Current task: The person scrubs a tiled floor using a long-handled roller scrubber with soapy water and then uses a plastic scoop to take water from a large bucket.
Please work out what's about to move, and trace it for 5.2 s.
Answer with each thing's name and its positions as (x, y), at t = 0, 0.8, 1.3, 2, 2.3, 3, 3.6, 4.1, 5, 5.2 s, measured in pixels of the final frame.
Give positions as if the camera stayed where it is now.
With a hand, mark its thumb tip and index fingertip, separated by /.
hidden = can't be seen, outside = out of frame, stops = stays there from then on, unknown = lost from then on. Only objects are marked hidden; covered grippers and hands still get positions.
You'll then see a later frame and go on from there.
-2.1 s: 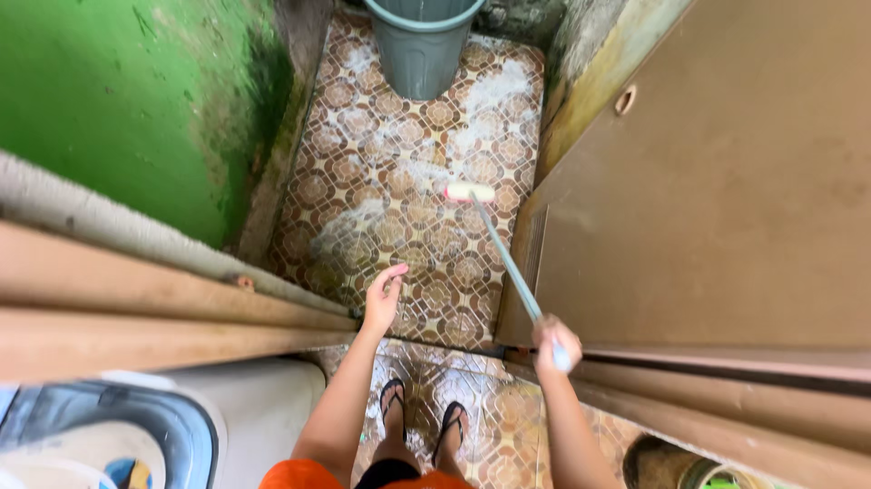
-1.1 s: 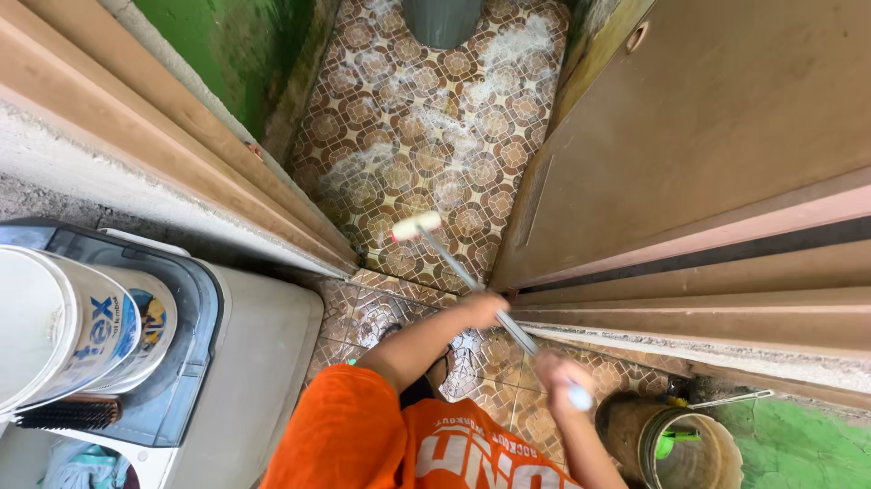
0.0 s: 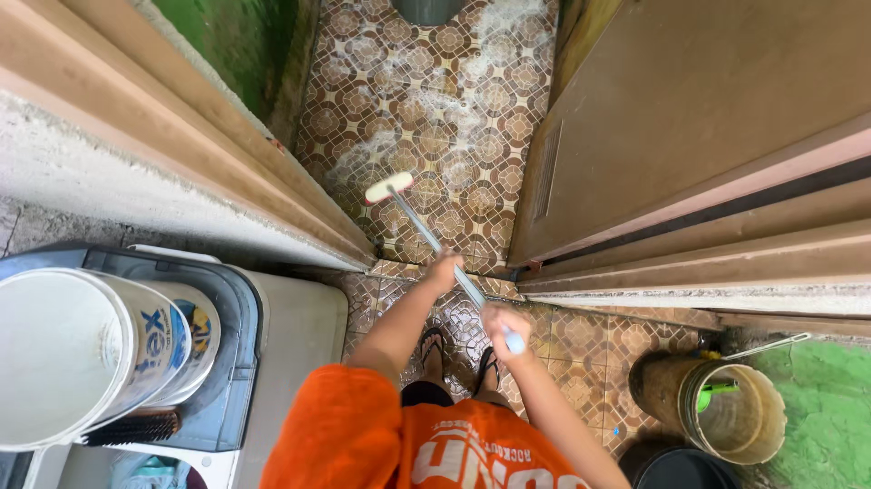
long-handled floor scrubber with white and red head: (427, 235) (546, 289) (541, 268) (449, 233) (402, 214) (430, 231) (518, 252) (520, 246) (383, 219) (375, 207)
left hand: (458, 267)/(461, 267) (565, 310)/(561, 311) (560, 293)/(558, 293) (479, 262)/(479, 259) (433, 234)/(436, 234) (463, 251)/(465, 251) (544, 286)/(539, 282) (543, 282)/(544, 275) (425, 241)/(425, 234) (422, 233)/(419, 230)
right hand: (492, 322)/(493, 333) (619, 400)/(615, 414) (603, 351)/(601, 365) (521, 311)/(524, 323) (472, 267)/(478, 279) (494, 311)/(498, 317) (581, 347)/(576, 358) (605, 332)/(599, 345) (462, 270)/(470, 277) (449, 253)/(453, 261)

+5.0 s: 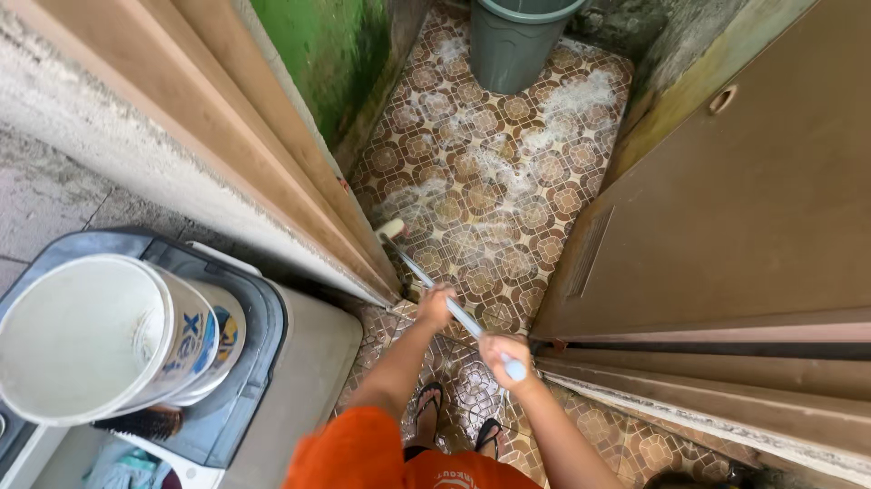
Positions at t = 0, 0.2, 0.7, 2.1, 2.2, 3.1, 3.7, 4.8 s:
long-handled floor scrubber with white and red head: (423, 276) (418, 262) (455, 236) (548, 309) (549, 335) (568, 311) (619, 397) (519, 343)
left hand: (455, 304)/(456, 298) (454, 296)/(452, 292) (482, 271)/(484, 269) (553, 351)/(557, 339) (535, 365)/(544, 336) (429, 296)/(436, 290) (481, 348)/(486, 341) (561, 404)/(560, 399)
right hand: (489, 350)/(496, 359) (480, 329)/(482, 338) (508, 311)/(509, 324) (592, 404)/(582, 420) (594, 434)/(581, 448) (597, 395)/(589, 407) outside (559, 427)/(561, 415)

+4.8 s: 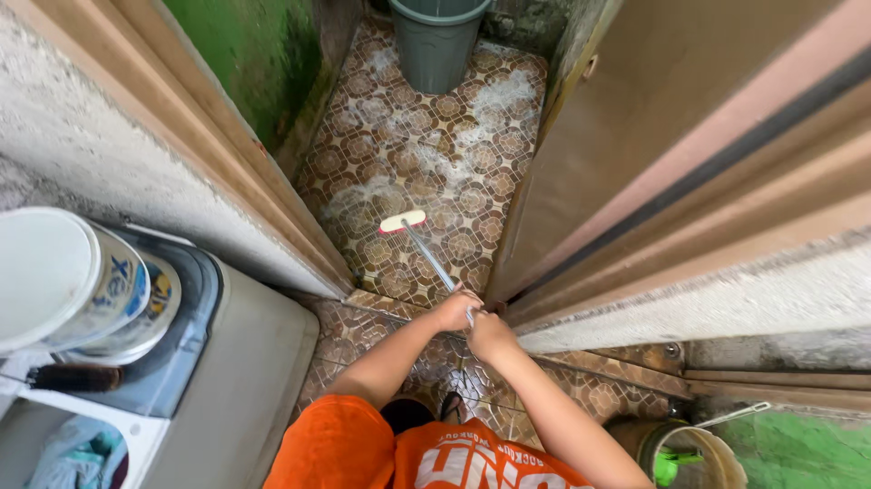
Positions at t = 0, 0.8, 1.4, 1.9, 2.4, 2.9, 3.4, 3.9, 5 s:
long-handled floor scrubber with white and red head: (435, 264) (381, 196) (379, 216) (389, 222) (379, 185) (379, 183) (379, 172) (400, 195) (402, 197)
left hand: (478, 314)/(477, 310) (424, 274)/(424, 268) (436, 290)/(433, 284) (435, 274)/(428, 270) (421, 240)/(416, 230) (416, 236)/(420, 232) (419, 227)/(415, 225) (433, 250)/(430, 247) (444, 245)/(440, 240)
right hand: (470, 326)/(474, 319) (420, 273)/(421, 265) (416, 297)/(426, 285) (410, 267)/(413, 273) (406, 230)/(406, 235) (410, 219)/(408, 231) (408, 204)/(410, 221) (435, 235)/(430, 248) (439, 228)/(437, 239)

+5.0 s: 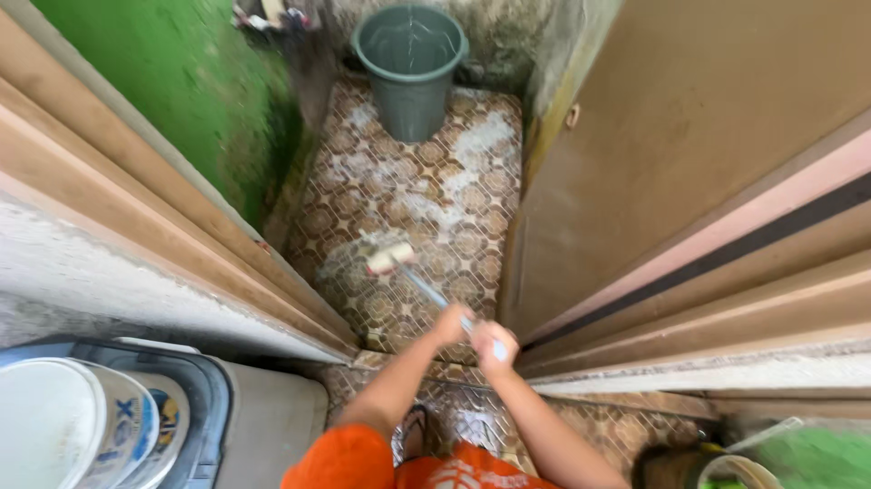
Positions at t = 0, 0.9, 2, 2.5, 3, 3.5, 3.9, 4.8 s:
long-handled floor scrubber with white and red head: (430, 293) (417, 268) (433, 289) (455, 264) (460, 260) (422, 199) (429, 184) (459, 157)
left hand: (478, 329)/(472, 324) (457, 301)/(457, 296) (476, 313)/(472, 314) (498, 301)/(492, 299) (497, 296)/(492, 293) (460, 246)/(462, 237) (458, 232)/(465, 223) (487, 203)/(488, 198)
right hand: (484, 332)/(481, 340) (463, 285)/(460, 301) (472, 321)/(473, 336) (495, 295)/(496, 308) (501, 289)/(500, 304) (455, 220)/(458, 233) (470, 195)/(470, 212) (493, 175)/(490, 182)

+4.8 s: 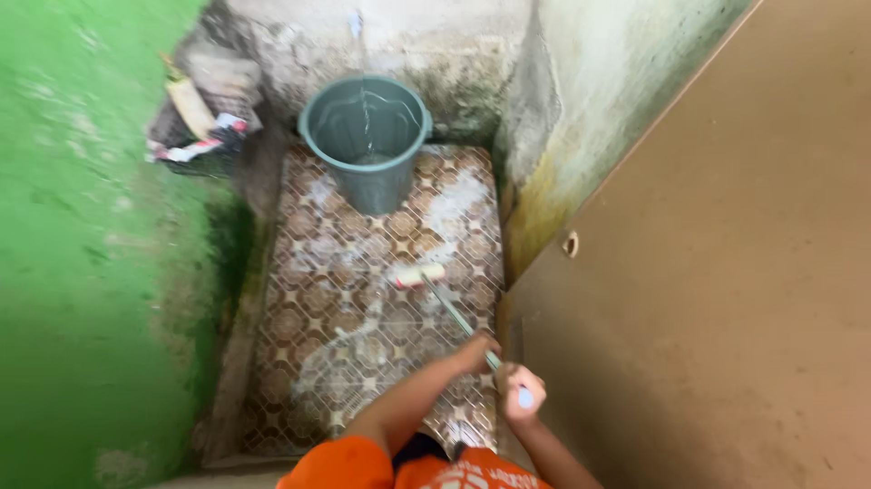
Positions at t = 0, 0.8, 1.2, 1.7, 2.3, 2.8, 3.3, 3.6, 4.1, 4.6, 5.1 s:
long-handled floor scrubber with white and red head: (459, 318) (467, 242) (475, 241) (502, 238) (495, 236) (476, 201) (475, 216) (482, 208) (481, 178) (471, 145) (468, 138)
left hand: (496, 359)/(496, 354) (506, 295)/(505, 298) (516, 295)/(515, 296) (532, 283)/(532, 280) (533, 267)/(535, 269) (507, 255)/(506, 251) (503, 276)/(503, 270) (509, 266)/(508, 260) (506, 236)/(509, 228) (503, 197)/(505, 187) (494, 192)/(492, 188)
right hand: (508, 369)/(505, 376) (521, 288)/(517, 300) (525, 281)/(522, 291) (553, 274)/(546, 285) (548, 275)/(538, 285) (519, 236)/(515, 249) (524, 259)/(517, 272) (528, 243)/(522, 256) (520, 200)/(515, 211) (511, 158)/(506, 165) (501, 149)/(497, 157)

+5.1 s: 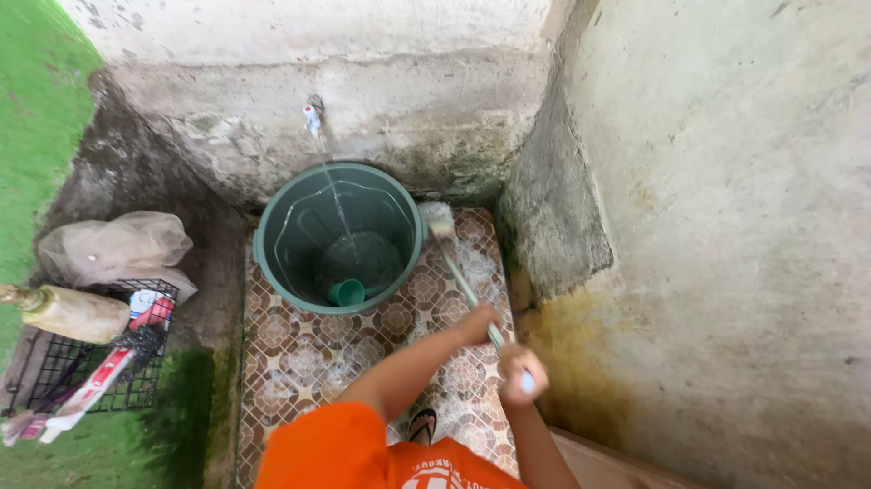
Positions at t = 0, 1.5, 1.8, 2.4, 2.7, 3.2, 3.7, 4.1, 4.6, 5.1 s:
long-handled floor scrubber with white and red head: (465, 288) (533, 451) (533, 435) (537, 365) (525, 333) (534, 310) (531, 281) (526, 354) (506, 408) (488, 453)
left hand: (502, 334)/(499, 330) outside/(570, 488) outside/(565, 483) (572, 421)/(567, 421) (555, 385)/(551, 384) (571, 344)/(568, 345) (564, 335)/(561, 333) (553, 397)/(551, 393) (542, 431)/(539, 427) (525, 462)/(527, 464)
right hand: (517, 357)/(512, 364) outside outside (604, 478)/(599, 487) (582, 436)/(576, 445) (618, 394)/(606, 405) (600, 375)/(592, 387) (625, 465)/(618, 478) outside outside

